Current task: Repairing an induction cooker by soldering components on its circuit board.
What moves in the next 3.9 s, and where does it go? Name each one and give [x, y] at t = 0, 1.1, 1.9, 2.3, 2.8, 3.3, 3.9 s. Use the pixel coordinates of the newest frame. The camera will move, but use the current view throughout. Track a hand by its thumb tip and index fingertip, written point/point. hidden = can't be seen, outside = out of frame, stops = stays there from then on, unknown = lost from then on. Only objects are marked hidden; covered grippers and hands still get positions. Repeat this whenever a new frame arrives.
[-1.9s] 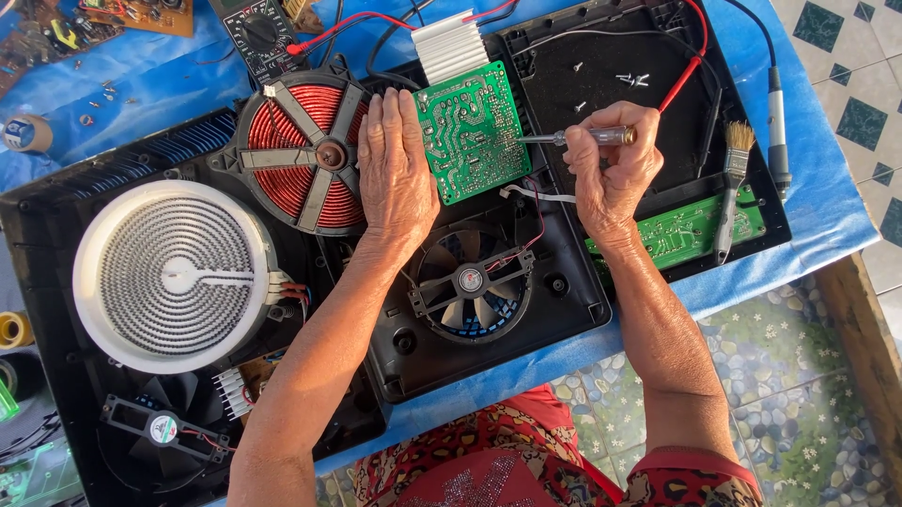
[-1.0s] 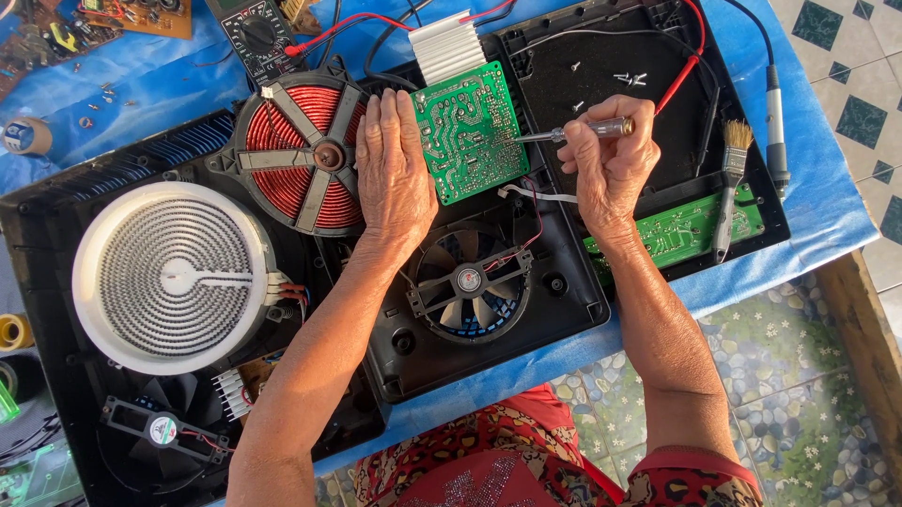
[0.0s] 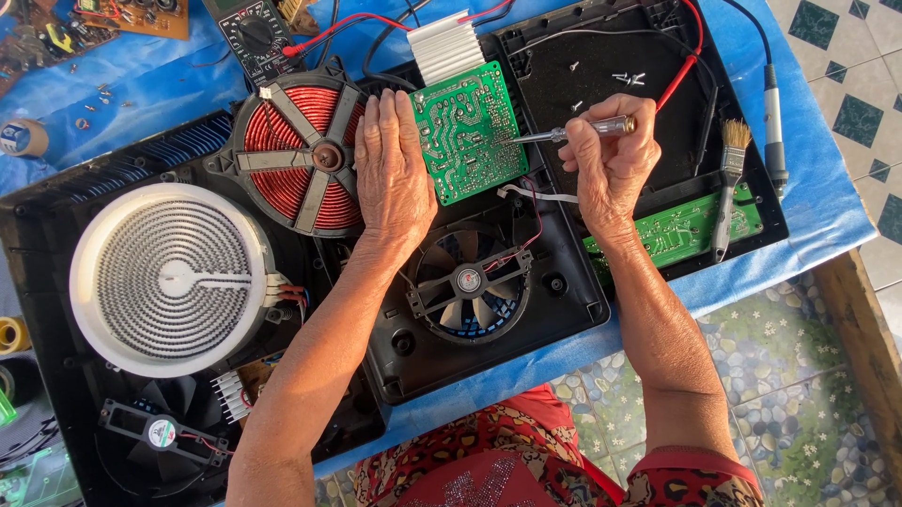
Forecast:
right hand: [579, 117]/[596, 120] [583, 115]/[598, 117] [577, 118]/[595, 121] [573, 119]/[592, 121] [575, 119]/[591, 120] [562, 128]/[584, 127] [563, 129]/[585, 131]

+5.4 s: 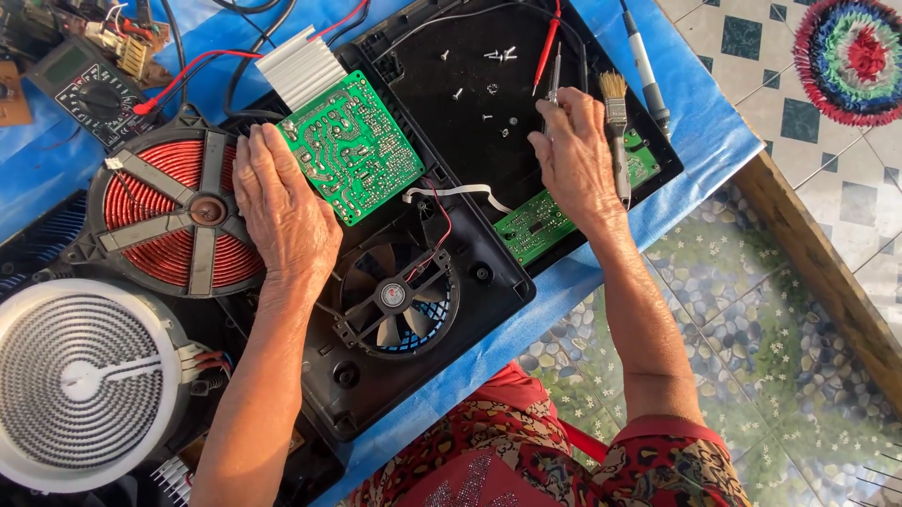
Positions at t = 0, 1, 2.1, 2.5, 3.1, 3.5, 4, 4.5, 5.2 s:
grey and white soldering iron: [645, 73] [649, 63] [437, 80] [399, 64] [438, 51] [433, 44] [453, 25] [455, 29] [467, 23]
left hand: [309, 196]/[266, 128] [303, 192]/[272, 128] [307, 197]/[265, 131] [303, 190]/[264, 131] [298, 183]/[265, 130] [295, 181]/[264, 130] [302, 189]/[265, 129] stops
right hand: [543, 130]/[544, 103] [654, 89]/[655, 77] [438, 69]/[412, 50] [388, 70]/[380, 49] [402, 60]/[407, 64] [397, 59]/[398, 54] [412, 40]/[418, 45] [411, 56]/[416, 55] [424, 49]/[428, 51]

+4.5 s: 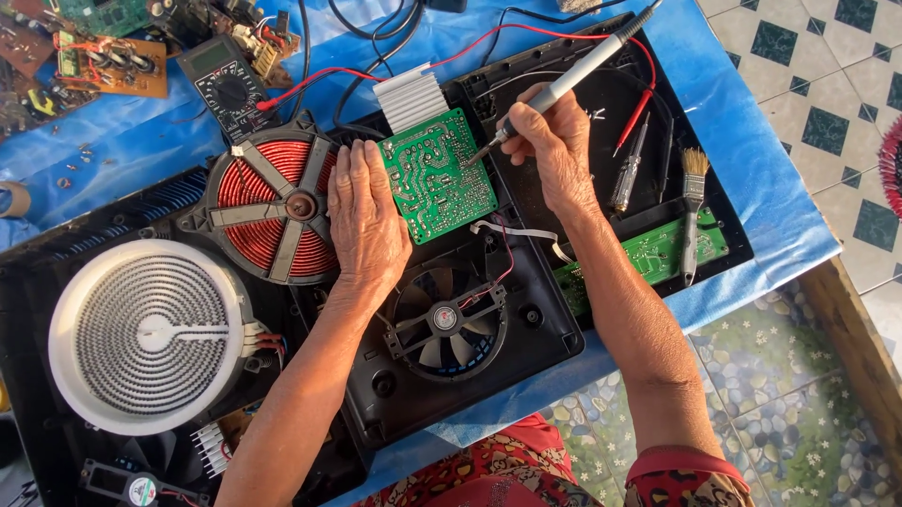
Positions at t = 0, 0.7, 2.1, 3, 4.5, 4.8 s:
grey and white soldering iron: [561, 87] [573, 84] [570, 91] [544, 100] [541, 109] [542, 107]
right hand: [518, 105]/[521, 105] [531, 101]/[532, 102] [526, 106]/[530, 103] [515, 107]/[528, 104] [505, 130]/[510, 119] [501, 132]/[507, 124]

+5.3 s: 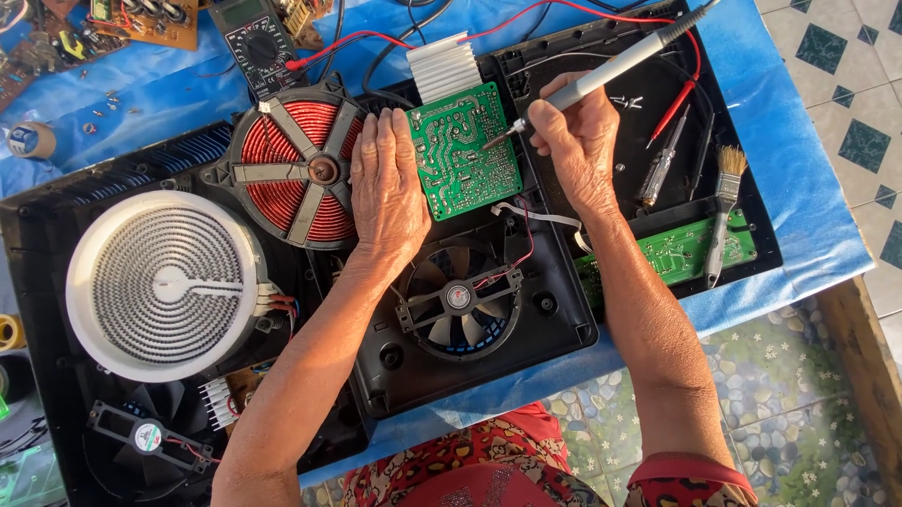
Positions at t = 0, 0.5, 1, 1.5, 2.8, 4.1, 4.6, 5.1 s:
grey and white soldering iron: [586, 86] [599, 82] [604, 81] [602, 80] [592, 80] [594, 85] [598, 84] [601, 83]
right hand: [540, 104]/[546, 97] [552, 104]/[560, 94] [556, 105]/[568, 100] [556, 105]/[567, 99] [543, 106]/[552, 103] [549, 107]/[559, 101] stops

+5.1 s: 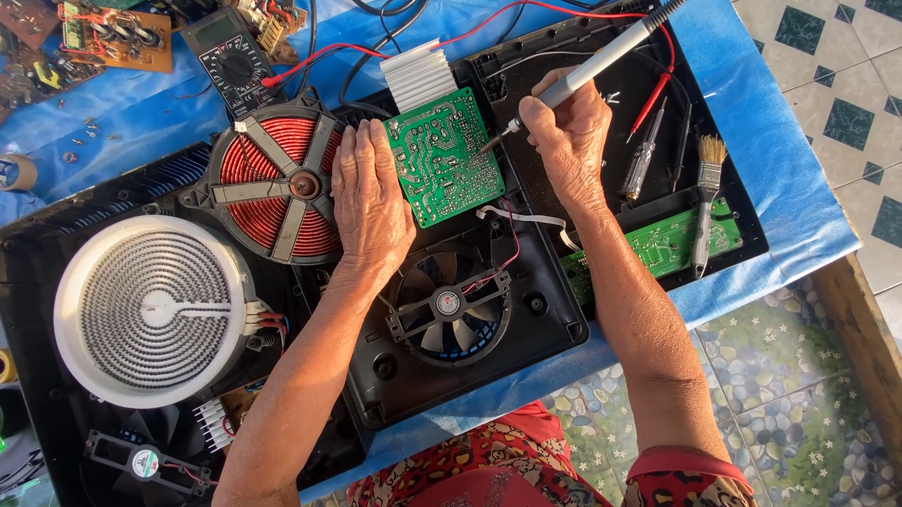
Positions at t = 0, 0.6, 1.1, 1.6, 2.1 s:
grey and white soldering iron: [572, 82] [575, 82] [707, 135] [777, 137] [744, 135]
left hand: [387, 185]/[376, 123] [390, 184]/[377, 123] [388, 189]/[376, 124] [365, 206]/[365, 138] [184, 312]/[146, 269]
right hand: [528, 103]/[537, 97] [533, 103]/[541, 98] [692, 159]/[675, 142] [779, 184]/[799, 162] [745, 172]/[750, 121]

